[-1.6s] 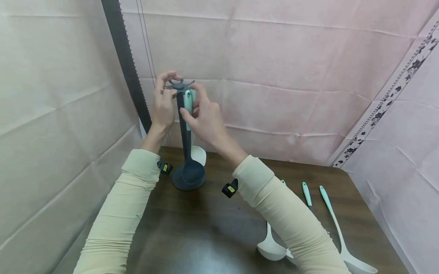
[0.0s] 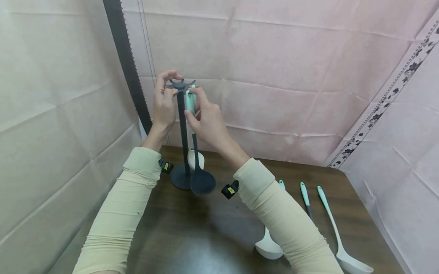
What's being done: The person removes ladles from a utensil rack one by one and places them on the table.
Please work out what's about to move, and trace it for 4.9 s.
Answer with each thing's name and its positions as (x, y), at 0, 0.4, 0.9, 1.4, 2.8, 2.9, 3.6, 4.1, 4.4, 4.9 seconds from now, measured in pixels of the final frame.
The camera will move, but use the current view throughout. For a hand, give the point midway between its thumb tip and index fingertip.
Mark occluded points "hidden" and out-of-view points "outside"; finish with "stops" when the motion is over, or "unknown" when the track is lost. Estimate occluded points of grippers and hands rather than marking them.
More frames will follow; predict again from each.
dark ladle with mint handle: (195, 146) (202, 147) (199, 149) (204, 150) (220, 161) (221, 162) (227, 167) (229, 171) (230, 174) (229, 180)
right hand: (185, 100) (187, 100) (189, 103) (194, 105) (214, 116) (217, 117) (223, 122) (226, 125) (227, 128) (226, 132)

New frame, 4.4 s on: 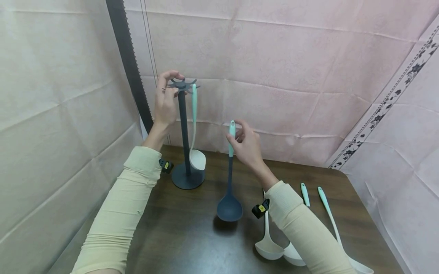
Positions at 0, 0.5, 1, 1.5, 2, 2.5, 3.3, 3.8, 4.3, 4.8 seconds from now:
dark ladle with mint handle: (230, 174) (229, 180) (228, 185) (228, 192) (231, 196) (234, 199) (237, 203) (239, 207) (238, 210) (238, 213)
right hand: (228, 128) (227, 132) (226, 138) (226, 145) (229, 150) (232, 155) (236, 161) (238, 166) (236, 170) (236, 174)

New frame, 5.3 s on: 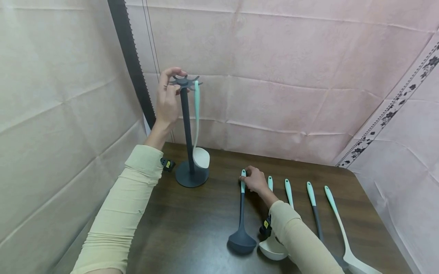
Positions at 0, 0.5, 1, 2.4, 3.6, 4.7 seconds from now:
left hand: (177, 78) (177, 77) (177, 78) (177, 78) (171, 72) (175, 64)
right hand: (240, 174) (241, 175) (240, 175) (242, 158) (236, 136) (205, 95)

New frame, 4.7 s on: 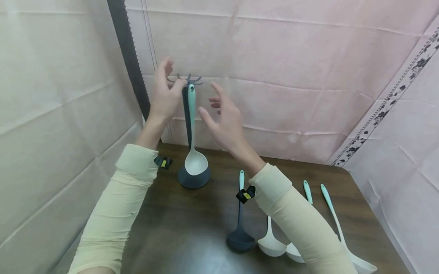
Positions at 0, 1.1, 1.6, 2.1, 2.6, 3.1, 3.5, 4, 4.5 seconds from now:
white ladle with mint handle: (193, 132) (201, 135) (199, 142) (202, 141) (203, 140) (204, 141) (208, 143) (212, 147) (212, 153)
left hand: (174, 66) (181, 75) stops
right hand: (203, 96) (191, 96) (191, 97) (192, 96) (193, 95) (197, 97) (204, 98) (209, 101) (212, 106)

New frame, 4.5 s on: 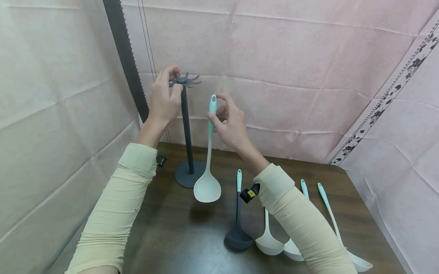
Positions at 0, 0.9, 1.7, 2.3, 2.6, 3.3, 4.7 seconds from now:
white ladle with mint handle: (209, 151) (210, 170) (214, 186) (217, 192) (216, 196) (214, 201) (217, 206)
right hand: (209, 105) (213, 123) (218, 142) (222, 151) (220, 154) (216, 160) (219, 170)

